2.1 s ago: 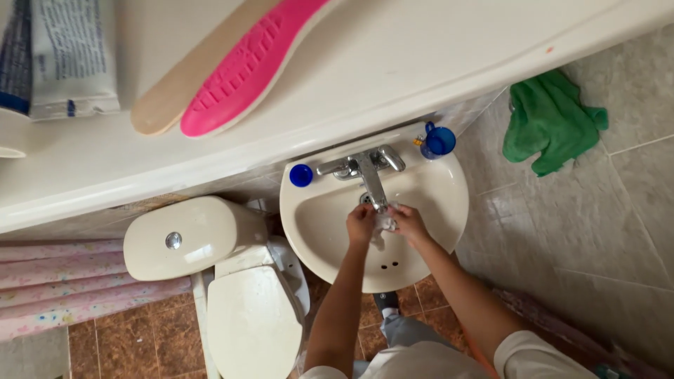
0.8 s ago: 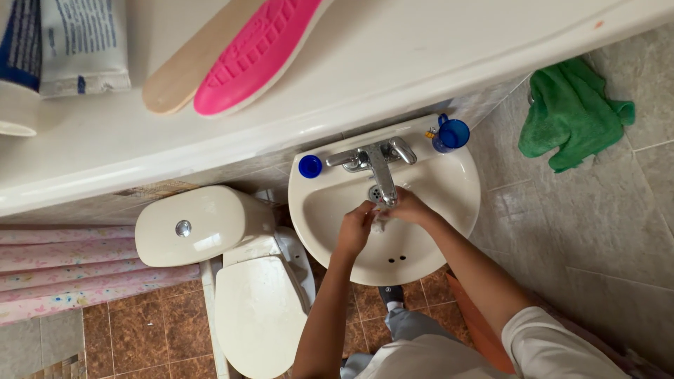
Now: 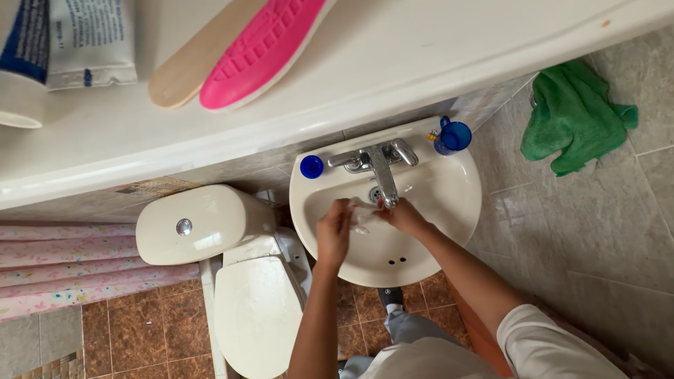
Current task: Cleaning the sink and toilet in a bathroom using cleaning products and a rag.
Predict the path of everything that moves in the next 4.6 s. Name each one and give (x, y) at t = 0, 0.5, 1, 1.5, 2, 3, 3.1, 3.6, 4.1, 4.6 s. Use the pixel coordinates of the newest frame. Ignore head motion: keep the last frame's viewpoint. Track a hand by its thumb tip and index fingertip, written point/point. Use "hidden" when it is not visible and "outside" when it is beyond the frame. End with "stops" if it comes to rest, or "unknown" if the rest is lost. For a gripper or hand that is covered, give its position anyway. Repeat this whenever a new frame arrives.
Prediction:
white rag: (361, 217) (390, 216) (389, 212) (388, 208) (387, 205) (384, 202) (395, 208) (404, 217) (392, 220) (384, 215)
left hand: (352, 208)/(350, 204) (392, 228)/(381, 206) (395, 205)/(388, 188) (390, 206)/(385, 193) (387, 206)/(382, 199) (393, 235)/(395, 221) (393, 224)/(394, 212) (399, 203)/(380, 186) (383, 219)/(378, 202) (364, 206)/(362, 205)
right hand: (374, 217)/(378, 210) (400, 206)/(397, 204) (415, 194)/(403, 195) (414, 189)/(405, 192) (422, 193)/(417, 190) (401, 188)/(385, 191) (405, 190)/(383, 195) (403, 192)/(379, 187) (393, 198)/(382, 204) (403, 210)/(404, 204)

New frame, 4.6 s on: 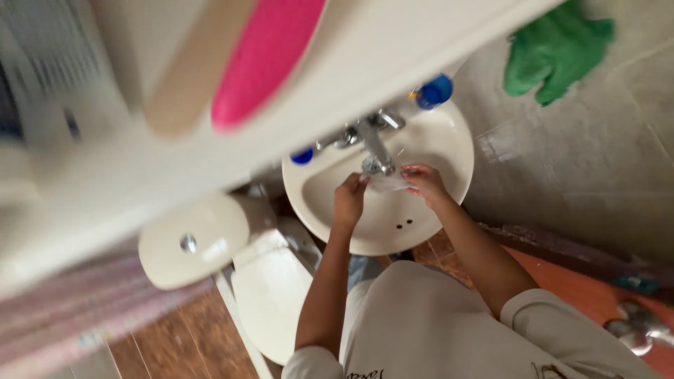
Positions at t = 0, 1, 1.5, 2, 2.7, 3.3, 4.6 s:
white rag: (386, 183) (376, 183) (372, 183) (368, 177) (369, 180) (371, 181) (380, 180)
left hand: (366, 179)/(364, 179) (386, 164)/(385, 166) (367, 168)/(365, 164) (370, 166)/(373, 162) (359, 184)/(363, 178) (366, 175)/(372, 174) (382, 155)/(374, 139)
right hand: (403, 174)/(402, 167) (390, 164)/(382, 167) (388, 168)/(382, 172) (377, 177)/(373, 176) (392, 170)/(399, 166) (370, 191)/(372, 175) (388, 153)/(374, 140)

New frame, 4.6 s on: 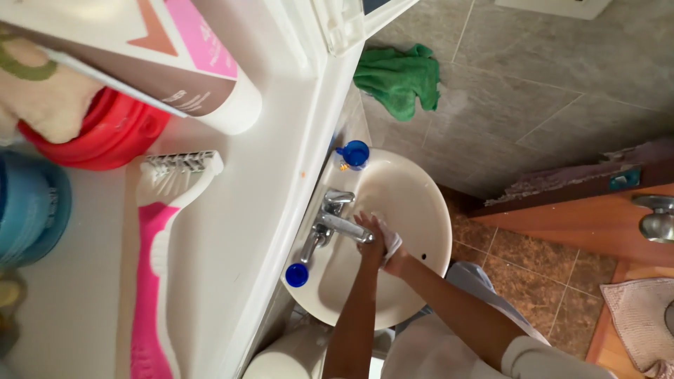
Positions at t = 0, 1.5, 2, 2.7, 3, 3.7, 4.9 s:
left hand: (375, 218)/(359, 211) (377, 235)/(376, 231) (375, 237)/(374, 241) (383, 266)/(378, 260) (378, 261)/(373, 253) (377, 247)/(379, 236) (383, 238)/(385, 235)
right hand: (378, 217)/(359, 215) (374, 229)/(371, 233) (379, 234)/(380, 243) (387, 227)/(379, 233) (391, 210)/(364, 220) (390, 242)/(380, 214) (387, 207)/(368, 217)

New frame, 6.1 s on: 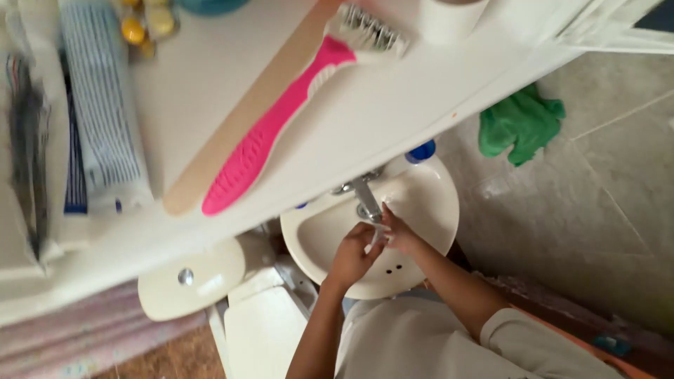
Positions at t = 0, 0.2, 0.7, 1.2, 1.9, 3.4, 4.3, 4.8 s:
white rag: (377, 234) (374, 238) hidden hidden (370, 240) (367, 241) (365, 234) (358, 237)
left hand: (383, 243)/(380, 239) (376, 244)/(369, 240) (372, 233)/(371, 237) (369, 237)/(370, 244) (348, 238)/(347, 243) (334, 252)/(339, 253) (322, 255)/(320, 255) (338, 268)/(298, 235)
right hand: (385, 206)/(374, 218) (379, 215)/(363, 224) (371, 228)/(369, 237) (372, 233)/(369, 240) (390, 217)/(387, 222) (396, 208)/(397, 214) (404, 218)/(405, 210) (398, 198)/(386, 203)

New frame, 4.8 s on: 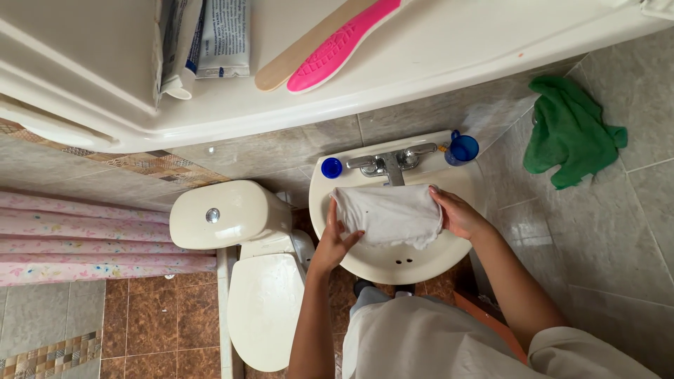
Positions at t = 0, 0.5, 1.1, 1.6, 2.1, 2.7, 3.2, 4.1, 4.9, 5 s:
white rag: (388, 215) (394, 217) (405, 230) (406, 214) (358, 234) (373, 241) (393, 226) (382, 229) (385, 233) (385, 233)
small dark blue cup: (332, 167) (332, 167) (332, 167) (332, 167) (332, 167) (332, 167) (335, 170) (359, 211) (368, 216) (368, 216)
left hand: (362, 237)/(332, 197) (340, 239)/(338, 214) (348, 274)/(372, 247) (340, 242)/(358, 219) (341, 232)/(349, 217) (351, 230)/(358, 215) (349, 178)/(322, 165) (364, 232)/(362, 201) (369, 236)/(375, 207) (370, 236)/(376, 207)
right hand: (436, 188)/(421, 193) (438, 209)/(436, 208) (448, 193)/(450, 183) (448, 184)/(444, 173) (412, 210)/(401, 211) (390, 226)/(379, 228) (413, 214)/(392, 219) (398, 210)/(378, 211) stops

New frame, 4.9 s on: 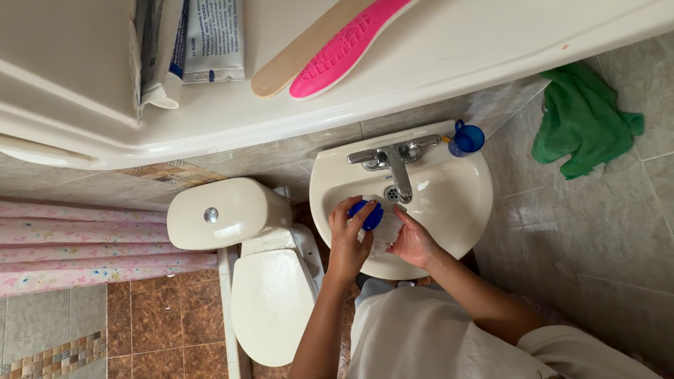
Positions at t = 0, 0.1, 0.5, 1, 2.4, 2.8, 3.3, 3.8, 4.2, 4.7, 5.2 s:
white rag: (384, 228) (385, 228) (383, 228) (402, 239) (399, 228) (355, 248) (283, 314) (243, 345) (216, 364) (217, 354) (264, 312)
small dark blue cup: (366, 215) (367, 215) (358, 211) (329, 173) (329, 167) (329, 167) (329, 167) (329, 167) hidden hidden hidden
left hand: (368, 233)/(374, 204) (369, 233)/(374, 204) (369, 226)/(350, 198) (340, 178)/(319, 167) (363, 186)/(356, 180) (322, 236)/(358, 218) (262, 311)/(271, 299) (229, 345)/(233, 325) (208, 360)/(210, 335) (201, 354)/(205, 344) (267, 308)/(255, 310)
right hand: (399, 207)/(378, 208) (399, 207)/(379, 208) (402, 208)/(380, 208) (419, 223)/(402, 227) (415, 206)/(399, 208) (352, 220)/(348, 232) (299, 274)/(299, 270) (278, 317)/(280, 315) (219, 362)/(200, 359) (251, 322)/(245, 309) (290, 278)/(284, 266)

